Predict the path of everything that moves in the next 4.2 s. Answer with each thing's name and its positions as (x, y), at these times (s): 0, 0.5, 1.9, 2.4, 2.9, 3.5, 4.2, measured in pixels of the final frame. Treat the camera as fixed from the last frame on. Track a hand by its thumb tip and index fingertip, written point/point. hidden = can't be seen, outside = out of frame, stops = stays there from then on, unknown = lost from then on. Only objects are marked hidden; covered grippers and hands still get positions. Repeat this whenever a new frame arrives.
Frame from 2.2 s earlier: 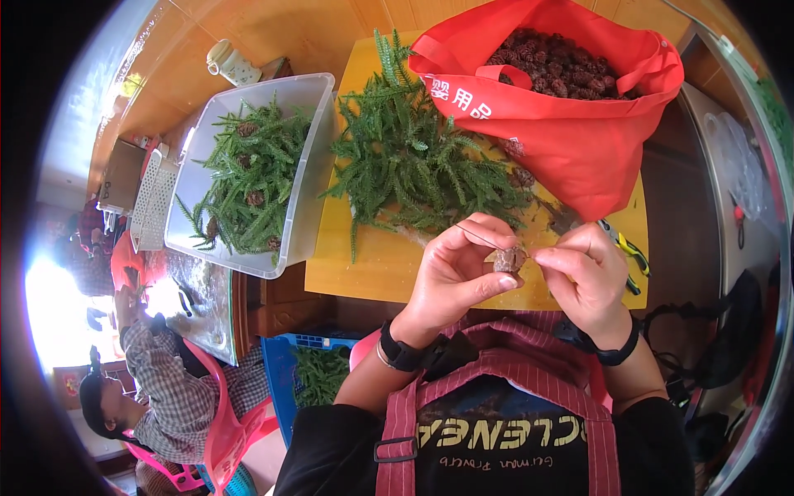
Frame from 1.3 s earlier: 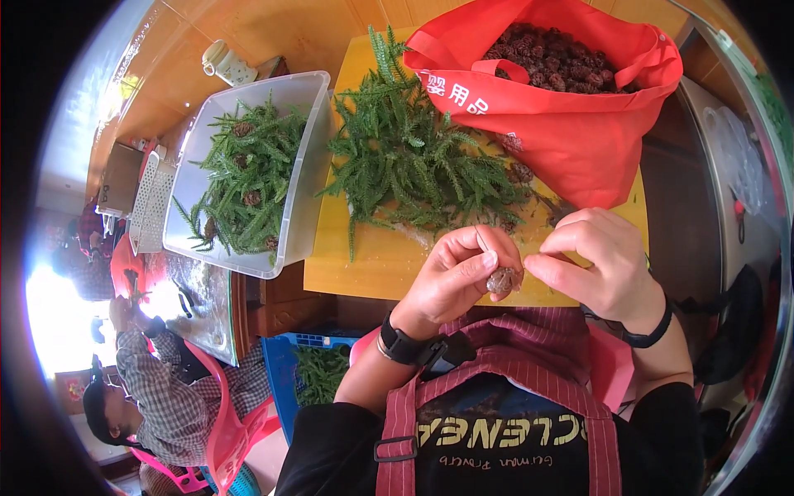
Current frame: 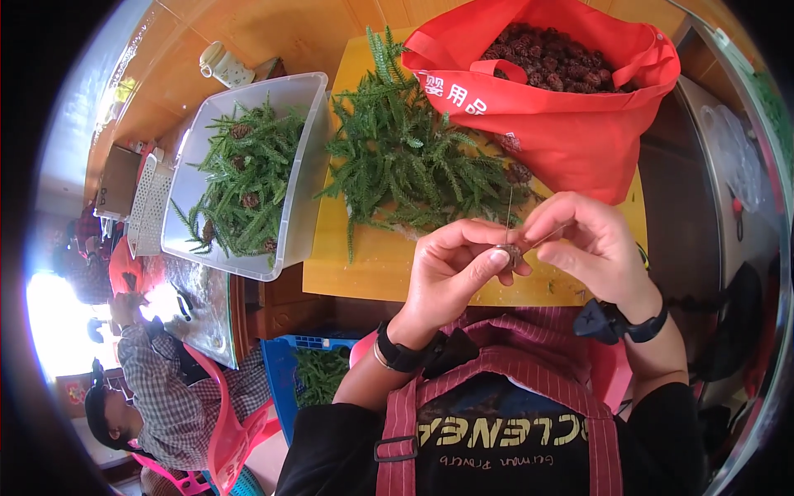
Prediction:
small brown pine cone: (507, 258) (510, 265) (513, 269) (523, 288) (523, 285) (523, 267) (519, 255)
thin brown wire: (516, 246) (509, 244) (534, 252) hidden hidden (539, 253) (529, 236)
left hand: (500, 252)/(507, 239) (496, 258)/(507, 244) (498, 261)/(505, 246) (518, 272)/(518, 272) (516, 272)/(526, 266) (526, 279)/(522, 256) (521, 264)/(513, 246)
right hand: (543, 251)/(542, 234) (547, 250)/(552, 250) (536, 266)/(533, 245) (540, 311)/(548, 283) (536, 302)/(553, 280) (532, 274)/(549, 259) (531, 254)/(541, 244)

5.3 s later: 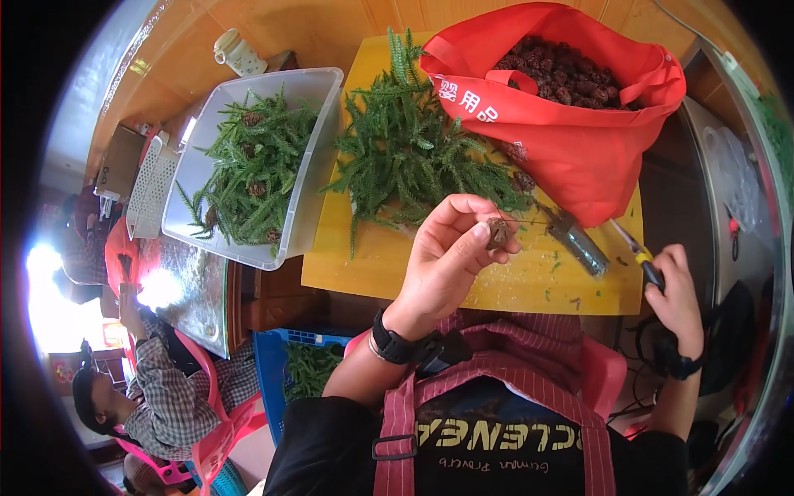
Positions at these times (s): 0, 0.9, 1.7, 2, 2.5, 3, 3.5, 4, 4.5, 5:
small brown pine cone: (498, 233) (505, 242) (498, 236) (491, 221) (496, 218) (500, 218) (504, 218) (490, 209) (472, 216) (494, 234)
thin brown wire: (519, 219) (513, 219) (502, 212) (504, 198) (508, 190) (509, 191) (512, 194) hidden hidden hidden
yellow and black pliers: (643, 257) (586, 259) (577, 256) (572, 251) (575, 250) (576, 254) (580, 257) (612, 256) (606, 252) (599, 246)
left hand: (480, 226)/(485, 212) (487, 231)/(490, 220) (483, 230)/(484, 219) (491, 227)/(481, 200) (497, 223)/(477, 188) (496, 224)/(486, 205) (491, 217)/(501, 201) (492, 223)/(478, 200) (472, 226)/(470, 188) (496, 246)/(485, 219)
right hand: (655, 287)/(661, 274) (596, 294)/(609, 287) (591, 290)/(606, 285) (583, 286)/(600, 283) (581, 282)/(599, 278) (582, 283)/(600, 281) (587, 285)/(602, 281) (628, 293)/(623, 285) (614, 282)/(625, 270) (591, 259)/(588, 242)

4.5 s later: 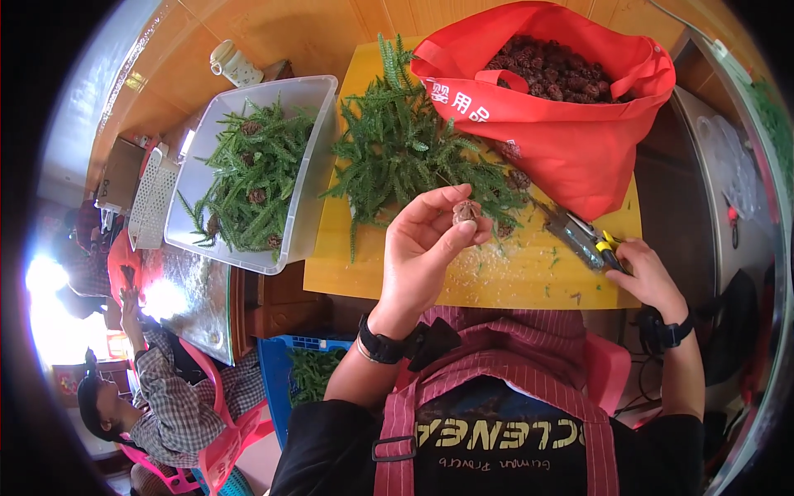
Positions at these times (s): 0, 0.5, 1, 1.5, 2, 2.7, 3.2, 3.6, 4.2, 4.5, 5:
small brown pine cone: (466, 215) (490, 231) (514, 223) (564, 222) (563, 225) (580, 223) (566, 243) (550, 264) (549, 263) (548, 263) (541, 263)
thin brown wire: hidden hidden hidden (541, 204) (542, 205) (557, 205) (554, 222) (550, 242) (548, 239) (547, 237) hidden
green fir sprig: hidden hidden hidden hidden (503, 200) (518, 201) (514, 214) (514, 213) (519, 218) (512, 212) (516, 207)
left hand: (467, 224)/(464, 187) (492, 243)/(480, 217) (509, 242)/(502, 215) (475, 223)/(483, 205) (491, 209)/(498, 195) (493, 187)/(505, 180) (475, 203)/(491, 177) (499, 236)/(497, 204) (500, 229)/(500, 197) (524, 253)/(508, 200) (489, 224)/(487, 205)
right hand: (614, 276)/(624, 263) (589, 253)/(585, 236) (530, 219)/(521, 205) (571, 215)/(562, 203) (565, 221)/(558, 210) (590, 213)/(575, 206) (536, 268)/(530, 241) (554, 279)/(544, 249) (535, 280)/(543, 250) (545, 275)/(544, 245) (529, 274)/(542, 249)

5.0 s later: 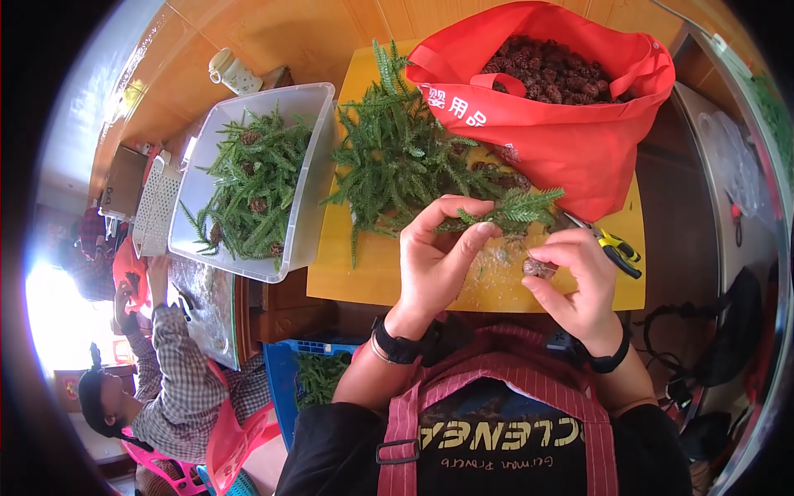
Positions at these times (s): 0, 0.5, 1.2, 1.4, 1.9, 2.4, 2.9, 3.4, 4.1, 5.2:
small brown pine cone: (540, 268) (530, 247) (527, 248) hidden hidden hidden hidden (516, 303) hidden (521, 287)
thin brown wire: hidden hidden hidden hidden (514, 237) hidden hidden hidden hidden (532, 244)
green fir sprig: (514, 212) (526, 229) (528, 229) (528, 232) (526, 265) (519, 275) (520, 271) (531, 293) (527, 271) (538, 291)
left hand: (487, 230)/(484, 211) (506, 244)/(500, 230) (516, 249)/(507, 233) (513, 252)/(503, 239) (518, 276)/(508, 266) (521, 283)/(512, 274) (521, 275)/(508, 263) (520, 286)/(511, 272) (526, 273)/(521, 262) (514, 275)/(497, 256)
right hand: (528, 280)/(540, 254) (521, 259)/(545, 238) (517, 256)/(555, 219) (516, 264)/(551, 224) (538, 295)/(529, 238) (531, 282)/(537, 256) (533, 268)/(548, 256) (550, 282)/(539, 276) (560, 273)/(551, 253) (609, 267)/(617, 240)

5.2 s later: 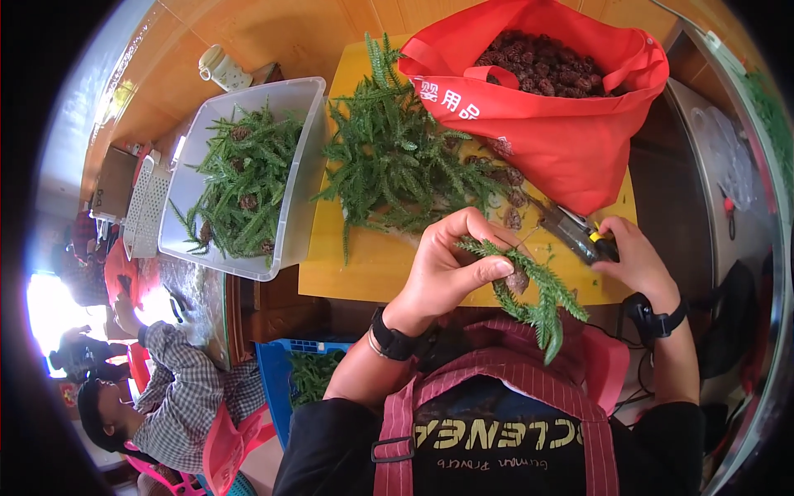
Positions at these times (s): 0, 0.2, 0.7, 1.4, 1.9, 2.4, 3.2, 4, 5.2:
small brown pine cone: (516, 279) (504, 290) (499, 296) (501, 296) (508, 276) (495, 303) hidden (504, 305) (517, 302)
thin brown wire: (527, 236) (524, 239) (517, 248) (507, 260) hidden hidden hidden hidden (540, 267)
yellow and black pliers: (595, 236) (597, 236) (629, 260) (597, 272) (604, 270) (584, 271) (590, 251) (554, 208) (554, 208)
green fir sprig: (533, 283) (520, 295) (514, 302) (517, 307) (526, 285) (507, 312) (508, 246) (519, 316) (532, 313)
left hand: (509, 267)/(491, 248) (497, 275)/(487, 254) (498, 278)/(482, 259) (502, 281)/(487, 260) (510, 263)/(493, 244) (497, 273)/(488, 258) (501, 240)/(489, 230) (506, 282)/(499, 262) (521, 294)/(511, 273)
right hand: (603, 260)/(611, 233) (604, 262)/(611, 230) (641, 282)/(656, 274) (619, 287)/(635, 280) (626, 303)/(647, 288) (602, 300)/(614, 281) (606, 280)/(619, 267) (550, 282)/(549, 236) (559, 279)/(556, 251)

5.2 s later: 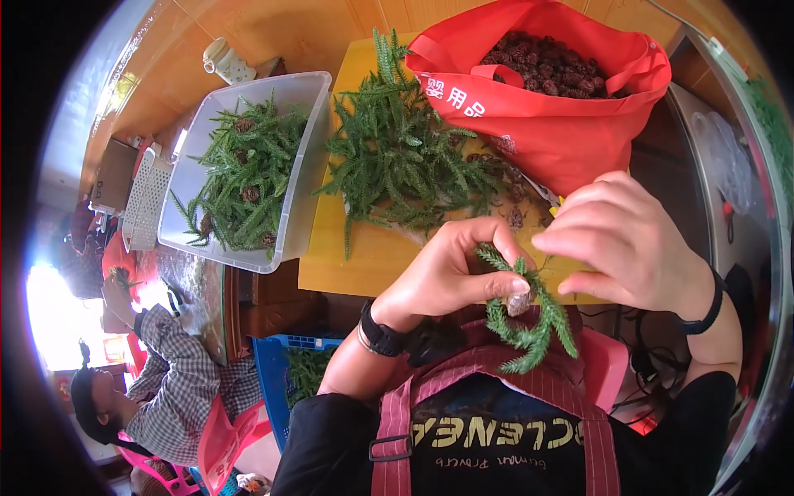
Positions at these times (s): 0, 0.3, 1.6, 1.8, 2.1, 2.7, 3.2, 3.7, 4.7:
small brown pine cone: (520, 299) hidden (529, 293) (525, 315) (525, 315) (525, 316) (525, 317) (528, 304) (518, 270)
thin brown wire: (543, 264) hidden (550, 259) (551, 277) (558, 249) (552, 258) (549, 271) (544, 264) (529, 235)
green fir sprig: (535, 310) (542, 287) (547, 296) (539, 322) (545, 264) (545, 284) (539, 329) (549, 312) (533, 266)
left hand: (524, 291)/(514, 270) (529, 282)/(525, 269) (528, 288)/(524, 271) (529, 299)/(518, 280) (523, 278)/(522, 264) (528, 280)/(524, 269) (527, 295)/(514, 275) (529, 290)/(516, 266) (518, 268)/(503, 252)
right hand: (562, 276)/(561, 248) (567, 269)/(576, 255) (571, 266)/(575, 251) (568, 278)/(574, 258) (575, 253)/(576, 245) (569, 254)/(573, 249) (568, 260)/(557, 254) (559, 245)/(554, 245) (584, 251)/(585, 228)

